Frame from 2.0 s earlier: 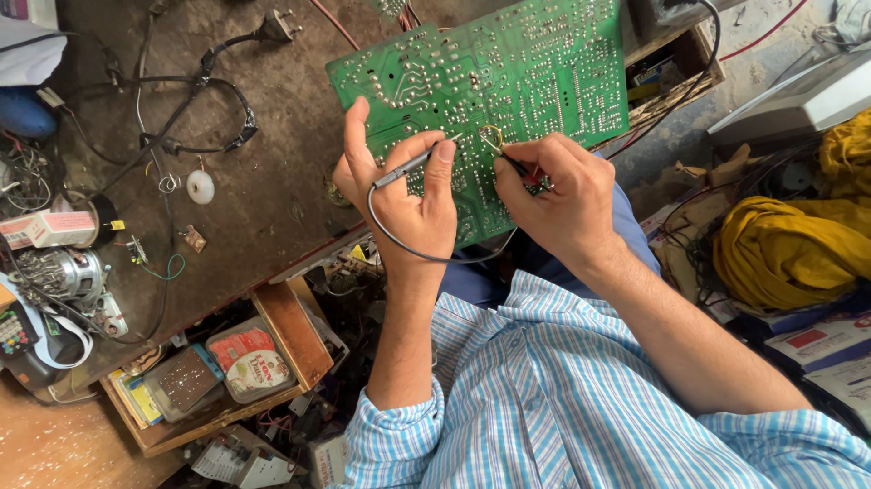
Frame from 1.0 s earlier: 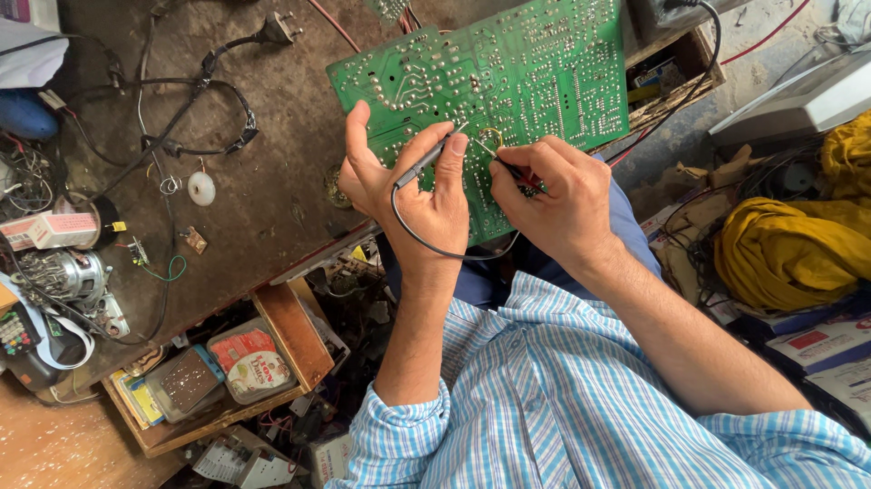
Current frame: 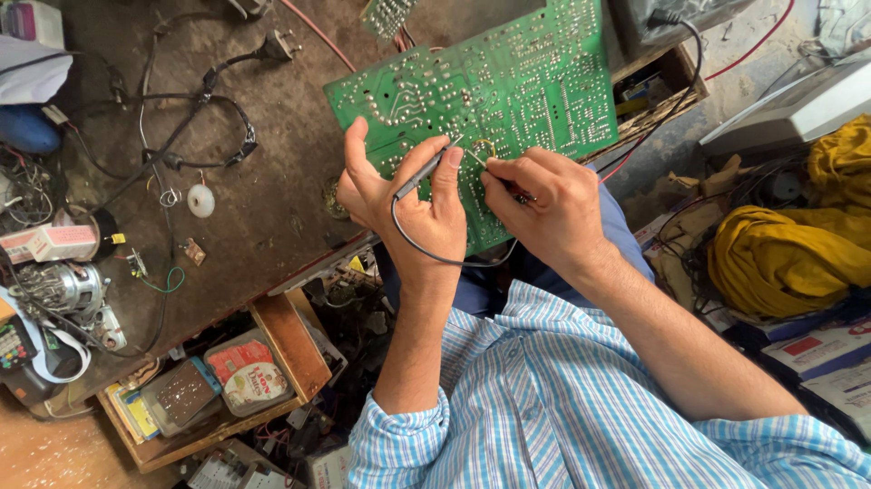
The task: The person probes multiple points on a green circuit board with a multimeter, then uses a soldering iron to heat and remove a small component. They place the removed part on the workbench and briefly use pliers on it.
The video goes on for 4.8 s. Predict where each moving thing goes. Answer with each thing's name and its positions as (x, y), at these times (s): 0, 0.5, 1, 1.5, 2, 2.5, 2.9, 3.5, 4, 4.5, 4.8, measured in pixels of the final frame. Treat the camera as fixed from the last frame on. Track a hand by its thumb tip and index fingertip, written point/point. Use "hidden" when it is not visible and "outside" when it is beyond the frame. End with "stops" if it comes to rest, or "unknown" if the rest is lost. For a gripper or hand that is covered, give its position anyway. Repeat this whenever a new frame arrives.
large green circuit board: (478, 122) (490, 96) (427, 130) (363, 180) (378, 182) (388, 160) (389, 148) (440, 92) (417, 97) (426, 98) (452, 108)
gray multimeter probe with black lead: (423, 171) (418, 154) (329, 215) (274, 282) (318, 267) (327, 254) (320, 249) (355, 208) (342, 203) (336, 204) (353, 198)
black multimeter probe with red lead: (504, 181) (549, 147) (561, 170) (489, 169) (472, 195) (429, 202) (473, 162) (513, 108) (512, 83) (590, 59) (603, 93)
left hand: (468, 166)/(456, 161) (454, 140)/(442, 134) (361, 194)/(357, 183) (297, 270)/(309, 251) (346, 255)/(347, 240) (352, 245)/(356, 230) (350, 236)/(354, 219) (387, 188)/(389, 173) (374, 185)/(376, 170) (369, 184)/(369, 171) (395, 182)/(390, 166)
right hand: (498, 191)/(501, 179) (535, 164)/(543, 139) (554, 179)/(558, 165) (487, 183)/(486, 166) (470, 200)/(471, 185) (421, 204)/(423, 188) (463, 161)/(473, 148) (505, 108)/(502, 92) (513, 84)/(508, 68) (584, 65)/(589, 52) (598, 94)/(601, 86)

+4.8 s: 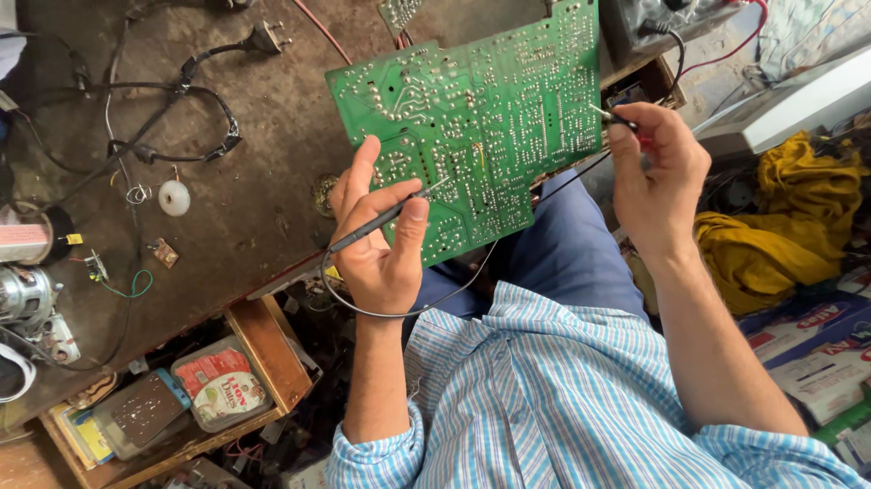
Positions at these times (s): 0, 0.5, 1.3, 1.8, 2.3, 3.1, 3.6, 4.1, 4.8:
large green circuit board: (476, 130) (495, 129) (487, 137) (495, 132) (505, 139) (492, 135) (488, 132) stops
gray multimeter probe with black lead: (378, 220) (407, 206) (406, 211) (426, 201) (479, 115) (484, 94) (482, 79) stops
black multimeter probe with red lead: (621, 121) (558, 138) (548, 145) (566, 144) (570, 149) (570, 138) (550, 170) stops
left hand: (423, 205)/(415, 188) (455, 188)/(442, 178) (454, 196)/(441, 188) (475, 184)/(458, 176) (529, 134)/(506, 119) (518, 126)/(503, 114) (515, 105)/(502, 97) stops
right hand: (616, 122)/(619, 115) (557, 140)/(554, 124) (548, 147)/(541, 132) (560, 147)/(562, 126) (561, 156)/(569, 138) (561, 143)/(569, 122) (540, 168)/(541, 156) (530, 163)/(533, 151) (536, 161)/(538, 151)

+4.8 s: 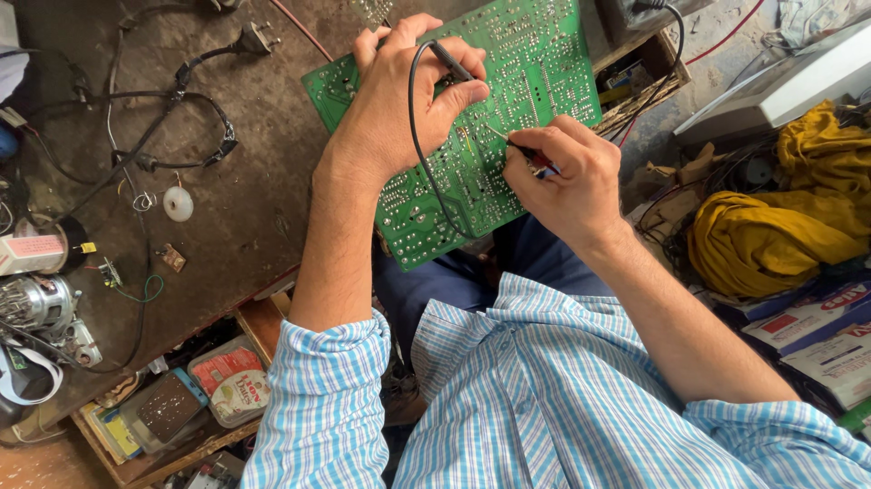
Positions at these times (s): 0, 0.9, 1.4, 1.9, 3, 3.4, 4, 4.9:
gray multimeter probe with black lead: (453, 64) (447, 61) (447, 61) (447, 62) (457, 91) stops
black multimeter probe with red lead: (525, 151) (529, 150) (527, 150) (527, 150) (539, 160) (531, 169) (525, 169) (523, 167)
left hand: (487, 88)/(475, 78) (484, 97)/(472, 88) (485, 97)/(471, 91) (485, 98)/(471, 97) (489, 138)/(477, 125) (491, 134)/(477, 119) stops
right hand: (514, 148)/(514, 138) (518, 146)/(518, 136) (514, 148)/(516, 138) (519, 149)/(517, 138) (528, 162)/(534, 140) (521, 166)/(519, 152) (515, 170)/(513, 154) (512, 168)/(510, 155)

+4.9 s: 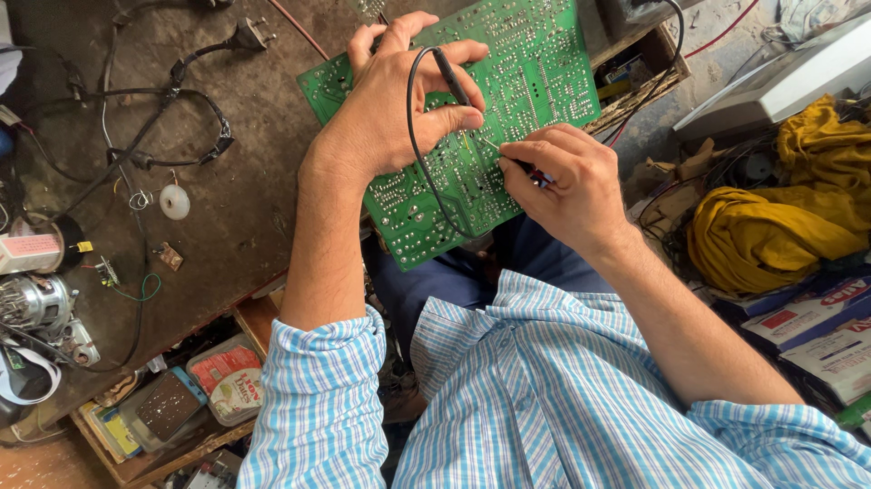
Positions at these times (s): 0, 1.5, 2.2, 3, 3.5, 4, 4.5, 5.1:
left hand: (486, 128)/(473, 109) (492, 127)/(476, 108) (492, 128)/(477, 111) (490, 126)/(475, 109) (492, 126)/(477, 110) (491, 123)/(479, 104) (493, 117)/(481, 100) (497, 120)/(488, 85)
right hand: (509, 164)/(506, 151) (517, 158)/(517, 144) (516, 157)/(516, 145) (511, 157)/(511, 145) (512, 159)/(512, 146) (513, 155)/(514, 146) (520, 155)/(521, 145) (520, 152)/(520, 140)

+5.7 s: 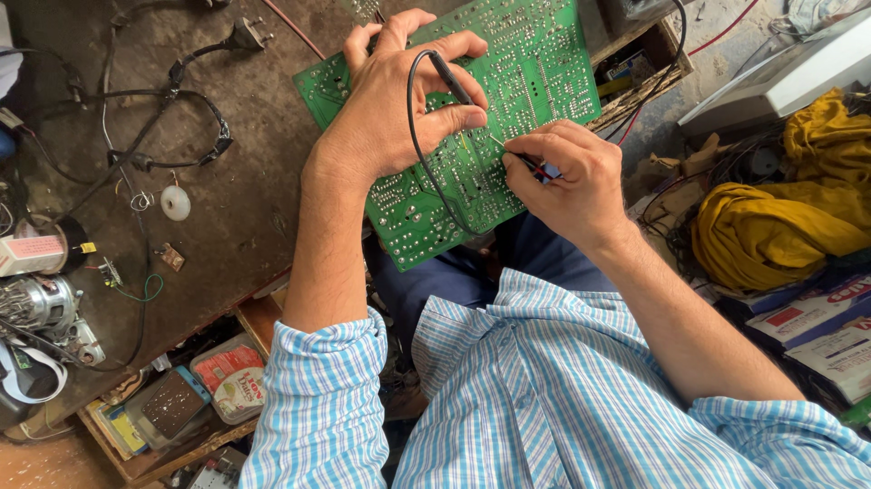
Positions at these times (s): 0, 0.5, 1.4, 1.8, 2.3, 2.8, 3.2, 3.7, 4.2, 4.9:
large green circuit board: (455, 120) (456, 118) (458, 115) (455, 115) (463, 114) (464, 121) (436, 183) stops
gray multimeter probe with black lead: (452, 79) (452, 73) (449, 62) (448, 65) (449, 45) (453, 81) (424, 194) (444, 355) (436, 336) (424, 332)
black multimeter probe with red lead: (524, 159) (529, 157) (526, 142) (529, 147) (561, 152) (615, 184) (616, 245) (576, 325) (550, 288) (533, 274)
left hand: (489, 127)/(478, 100) (491, 119)/(479, 106) (487, 105)/(472, 96) (485, 110)/(472, 94) (492, 91)/(480, 86) (496, 115)/(479, 107) (471, 189)/(454, 169) (455, 329)/(449, 323) (448, 309)/(441, 303) (437, 307)/(430, 300)
right hand: (511, 158)/(511, 146) (517, 153)/(517, 143) (513, 139)/(514, 127) (515, 146)/(515, 137) (549, 156)/(554, 139) (609, 197)/(614, 170) (605, 259)/(615, 231) (563, 328)/(566, 319) (537, 291)/(538, 275) (517, 277)/(511, 264)

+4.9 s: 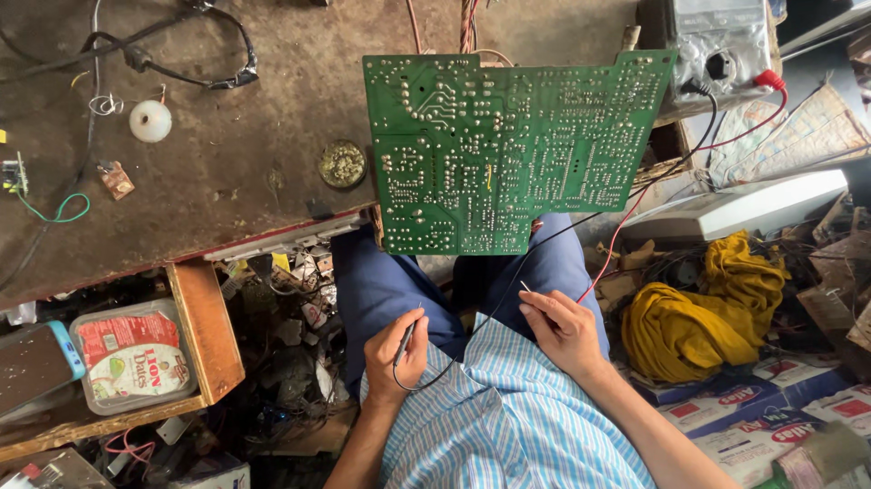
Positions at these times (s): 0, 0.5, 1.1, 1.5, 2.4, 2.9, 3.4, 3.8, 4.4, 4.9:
gray multimeter probe with black lead: (404, 341) (403, 328) (414, 334) (419, 334) (527, 333) (529, 324) (513, 318) (513, 319) (513, 322) (532, 317)
black multimeter probe with red lead: (540, 304) (538, 296) (545, 302) (560, 296) (569, 332) (544, 311) (525, 310) (527, 309) (527, 311) (550, 308)
left hand: (426, 317)/(420, 307) (416, 307)/(414, 293) (434, 310)/(421, 302) (438, 310)/(430, 299) (531, 343)/(525, 315) (176, 386)/(130, 369) (206, 322)/(147, 296) (175, 378)/(84, 352) (267, 341)/(159, 308) (312, 366)/(180, 346)
right hand: (521, 303)/(520, 288) (523, 301)/(520, 281) (525, 303)/(526, 281) (545, 304)/(532, 286) (534, 345)/(542, 328) (515, 332)/(521, 320) (501, 329)/(507, 317) (501, 328)/(507, 316) (501, 333)/(508, 319) (518, 321)/(526, 308)

